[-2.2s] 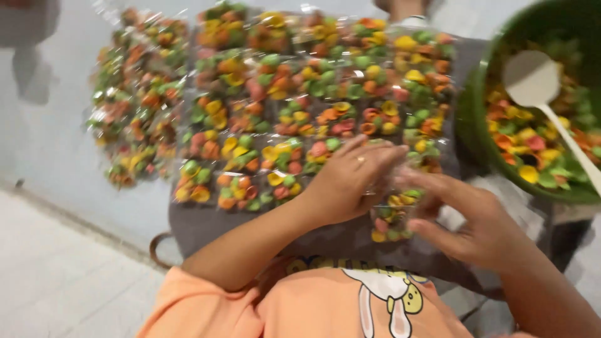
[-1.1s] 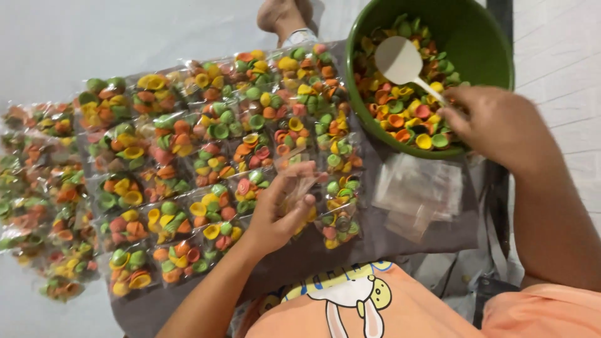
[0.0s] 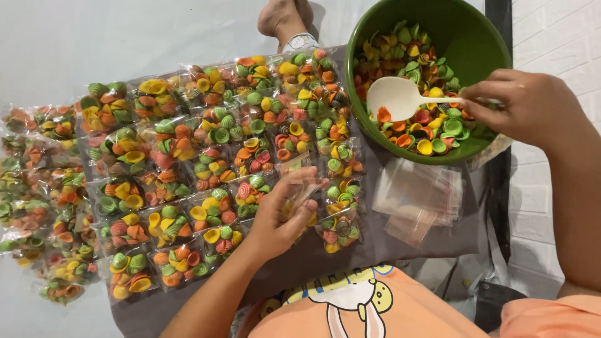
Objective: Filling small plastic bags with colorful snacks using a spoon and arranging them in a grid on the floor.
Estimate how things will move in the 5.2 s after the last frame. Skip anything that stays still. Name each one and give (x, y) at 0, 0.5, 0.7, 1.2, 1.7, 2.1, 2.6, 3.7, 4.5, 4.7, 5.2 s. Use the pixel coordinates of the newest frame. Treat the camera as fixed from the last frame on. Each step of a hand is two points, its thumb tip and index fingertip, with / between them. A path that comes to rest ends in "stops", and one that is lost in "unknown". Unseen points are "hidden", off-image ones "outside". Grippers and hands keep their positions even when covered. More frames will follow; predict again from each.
white plastic spoon: (413, 99) (423, 100) (421, 108) (345, 139) (441, 88) (417, 102) (409, 108) (434, 93) (363, 135) (358, 142) (410, 81)
small clear plastic bag: (300, 186) (303, 186) (306, 183) (306, 189) (288, 180) (291, 163) (281, 180) (298, 181) (319, 198) (321, 197) (291, 171)
left hand: (312, 205)/(314, 177) (317, 208)/(320, 176) (317, 210)/(322, 176) (318, 212)/(324, 174) (301, 201)/(306, 167) (289, 190)/(295, 153) (284, 185)/(290, 180) (307, 212)/(305, 179) (317, 229)/(326, 189) (320, 228)/(328, 187) (306, 207)/(299, 161)
right hand: (469, 103)/(469, 95) (482, 108)/(482, 103) (486, 111)/(484, 105) (439, 144)/(428, 122) (514, 90)/(517, 95) (477, 99)/(482, 96) (461, 106)/(466, 102) (494, 102)/(495, 97) (437, 122)/(438, 121) (435, 128)/(434, 124) (487, 97)/(488, 78)

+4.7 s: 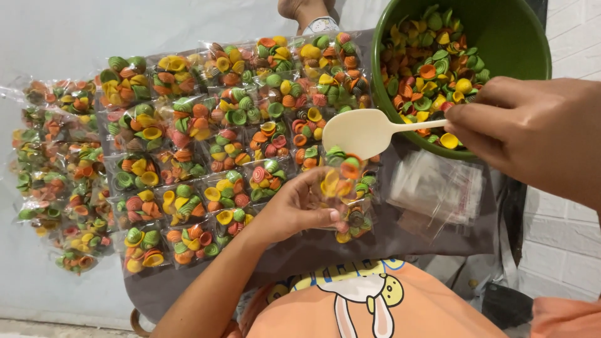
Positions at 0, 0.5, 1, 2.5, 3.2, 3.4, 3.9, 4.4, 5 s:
white plastic spoon: (381, 130) (440, 69) (458, 63) (470, 65) (471, 57) (467, 58) (423, 78) (443, 73) (424, 99)
small clear plastic bag: (338, 186) (308, 158) (310, 159) (306, 171) (302, 178) (307, 182) (301, 166) (307, 167) (319, 174)
left hand: (335, 217)/(345, 176) (322, 196)/(317, 148) (319, 184)/(320, 142) (309, 177)/(323, 159) (309, 181)/(323, 163) (310, 184)/(324, 162) (309, 188)/(308, 150) (315, 191)/(312, 147) (325, 204)/(328, 155)
right hand: (464, 119)/(463, 114) (523, 90)/(526, 69) (536, 84)/(537, 72) (542, 81)/(541, 75) (541, 76)/(541, 73) (529, 73)/(532, 78) (481, 87)/(487, 82) (502, 85)/(506, 79) (500, 106)/(498, 97)

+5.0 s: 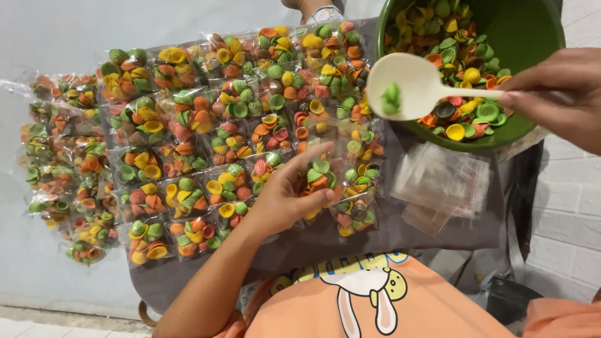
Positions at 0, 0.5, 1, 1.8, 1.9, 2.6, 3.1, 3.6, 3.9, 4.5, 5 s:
white plastic spoon: (432, 89) (394, 102) (389, 103) (445, 78) (451, 74) (482, 42) (480, 44) (471, 48) (468, 49) (459, 55) (440, 74)
small clear plastic bag: (322, 167) (330, 176) (328, 176) (309, 157) (308, 161) (309, 154) (307, 154) (302, 155) (301, 151) (308, 157) (312, 160)
left hand: (328, 198)/(331, 147) (331, 202)/(336, 149) (331, 202)/(335, 149) (300, 159)/(312, 138) (294, 156)/(311, 139) (294, 159)/(302, 125) (301, 166)/(307, 128) (308, 171)/(306, 130) (315, 175)/(311, 129) (319, 179)/(320, 136) (320, 181)/(321, 149)
right hand: (512, 96)/(510, 86) (482, 103)/(481, 92) (480, 109)/(483, 96) (534, 97)/(538, 76) (540, 94)/(543, 74) (558, 59)/(553, 55) (547, 59)/(550, 58) (538, 66)/(537, 64) (533, 68)/(532, 65) (518, 76)/(520, 71) (501, 90)/(509, 78)

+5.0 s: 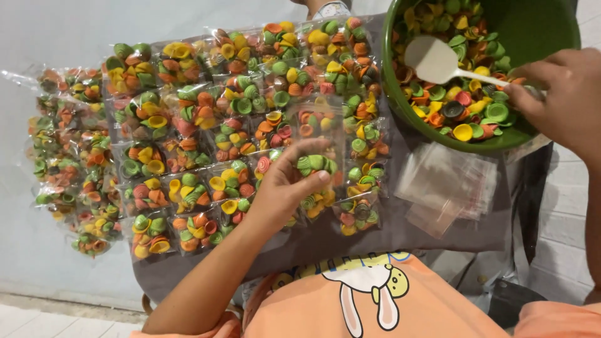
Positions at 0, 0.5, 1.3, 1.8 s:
small clear plastic bag: (316, 158) (322, 163) (324, 158) (329, 170)
left hand: (325, 179)/(326, 146) (331, 184)/(326, 143) (305, 160)/(305, 157) (303, 160)/(307, 145)
right hand: (516, 86)/(524, 73) (344, 178)/(341, 156) (345, 157)/(344, 142) (356, 159)/(354, 167)

